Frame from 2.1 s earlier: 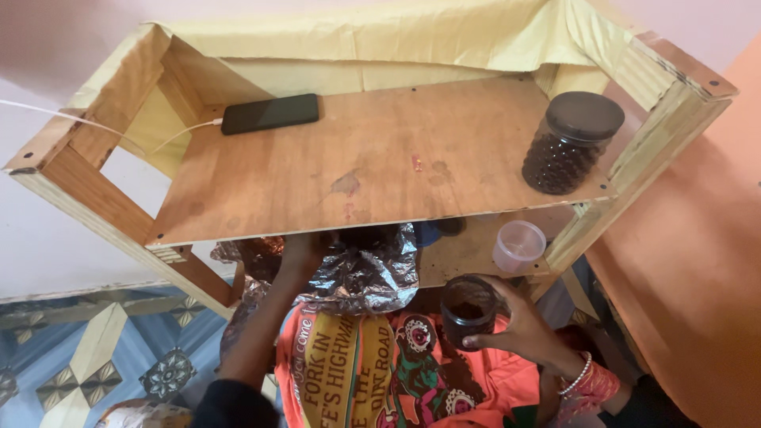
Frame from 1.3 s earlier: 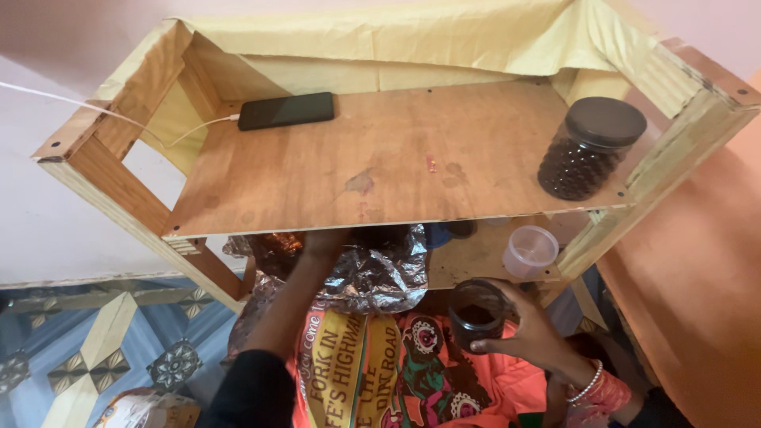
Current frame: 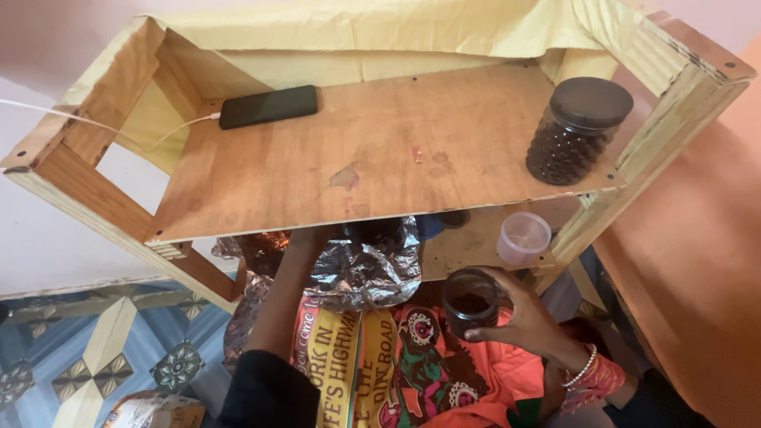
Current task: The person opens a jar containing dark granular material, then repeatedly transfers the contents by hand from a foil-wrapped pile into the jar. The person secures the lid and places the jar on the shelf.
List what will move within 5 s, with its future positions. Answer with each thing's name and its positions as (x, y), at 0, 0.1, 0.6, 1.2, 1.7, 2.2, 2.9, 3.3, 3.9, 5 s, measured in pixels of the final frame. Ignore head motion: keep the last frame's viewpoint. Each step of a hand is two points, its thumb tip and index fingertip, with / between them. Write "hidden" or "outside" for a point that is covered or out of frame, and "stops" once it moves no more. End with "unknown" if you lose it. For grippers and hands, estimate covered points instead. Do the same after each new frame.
open clear jar of dark granules: (471, 304) (473, 304) (470, 304) (469, 306) (467, 304) (450, 310) (446, 360) stops
small spoon: hidden hidden hidden hidden hidden (352, 258) (434, 352) (441, 361) (436, 374) (433, 373)
left hand: (335, 193)/(335, 176) (329, 194)/(329, 177) (333, 249)/(326, 241) (346, 241)/(348, 235) (332, 250)/(334, 242) (340, 269)/(345, 258) (400, 395)/(412, 368) (409, 399)/(418, 375) (411, 393)/(416, 379) (406, 393)/(416, 377)
right hand: (470, 335)/(470, 269) (470, 335)/(471, 268) (468, 337)/(469, 270) (467, 337)/(469, 270) (465, 339)/(469, 271) (448, 340)/(453, 276) (445, 408)/(441, 320) (451, 380)/(453, 315) (459, 349)/(454, 308) (469, 341)/(450, 312)

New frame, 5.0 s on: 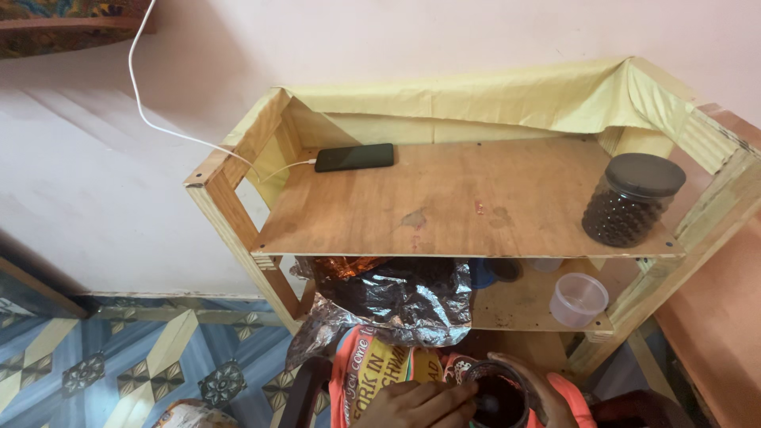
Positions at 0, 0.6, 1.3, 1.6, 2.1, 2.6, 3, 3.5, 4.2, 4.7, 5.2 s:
open clear jar of dark granules: (496, 398) (489, 395) (503, 385) (508, 379) stops
left hand: (455, 418)/(466, 403) (451, 420)/(463, 402) (417, 309)/(418, 301) (412, 266)/(409, 259) (437, 272)/(433, 266) (416, 264)/(416, 268) (423, 263)/(421, 254) (419, 273)/(416, 267) (390, 288)/(391, 280) (391, 277)/(390, 270) (393, 284)/(397, 277)
right hand: (517, 386)/(500, 357) (497, 422)/(496, 352) (497, 414)/(503, 343) (501, 411)/(507, 343) (493, 403)/(498, 333) (496, 408)/(505, 340) stops

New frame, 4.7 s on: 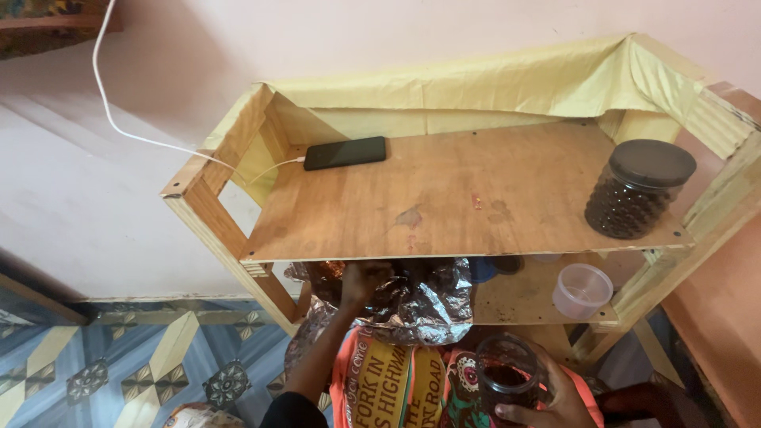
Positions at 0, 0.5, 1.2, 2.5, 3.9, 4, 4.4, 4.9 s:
open clear jar of dark granules: (508, 374) (509, 376) (511, 371) (499, 392) (495, 394) (498, 390) stops
left hand: (390, 274)/(389, 267) (392, 281)/(396, 274) (388, 276)/(392, 270) (452, 407)/(473, 376) (411, 297)/(410, 292) (398, 273)/(400, 265) (398, 282)/(405, 275) (407, 272)/(423, 262)
right hand: (502, 409)/(510, 342) (504, 406)/(512, 339) (505, 404)/(514, 337) outside/(501, 347) outside/(490, 358) outside/(495, 350) stops

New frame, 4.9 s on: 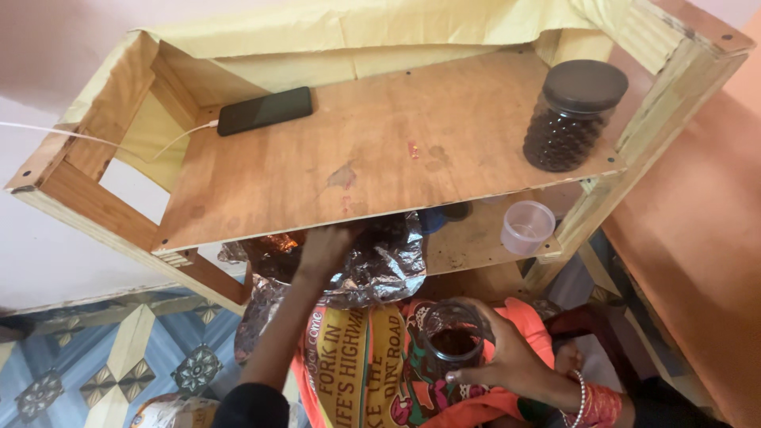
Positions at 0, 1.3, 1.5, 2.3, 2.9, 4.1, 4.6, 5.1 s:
small spoon: hidden hidden hidden hidden hidden (395, 299) (441, 343) (346, 316)
left hand: (354, 233)/(369, 220) (314, 251)/(325, 249) (318, 237)/(322, 234) (311, 239)/(321, 237) (332, 232)/(336, 229) (367, 304)/(373, 296) (406, 372)/(425, 354) (373, 307)/(376, 298)

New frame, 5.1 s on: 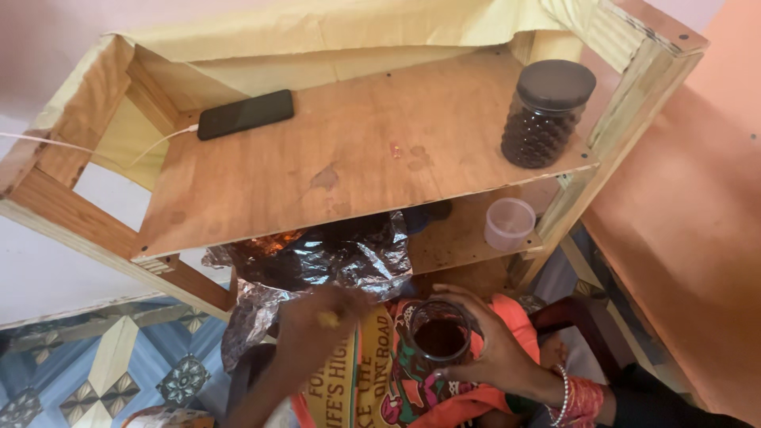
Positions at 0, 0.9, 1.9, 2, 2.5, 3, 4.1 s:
left hand: (362, 308)/(365, 299) (337, 256)/(336, 254) (336, 248)/(353, 233) (316, 254)/(341, 230) (312, 258)/(325, 240) (298, 266)/(297, 267) (331, 259)/(333, 255)

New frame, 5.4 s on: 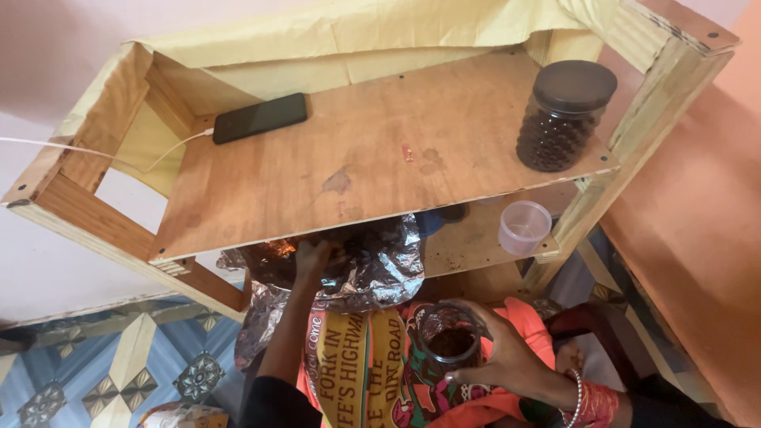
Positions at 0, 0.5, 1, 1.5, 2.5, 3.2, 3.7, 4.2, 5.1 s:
open clear jar of dark granules: (449, 339) (450, 338) (456, 330) (457, 320) (457, 322) (466, 314) stops
left hand: (329, 242)/(336, 240) (333, 230)/(330, 220) (332, 235)/(330, 221) (352, 261)/(358, 254) (315, 272)/(313, 274) (341, 277)/(340, 274) (343, 278)/(341, 271) (335, 280)/(334, 279) (339, 278)/(334, 276)
right hand: (450, 378)/(447, 301) (450, 378)/(446, 300) (453, 366)/(450, 293) (454, 355)/(456, 287) (454, 359)/(456, 289) (462, 351)/(462, 285) stops

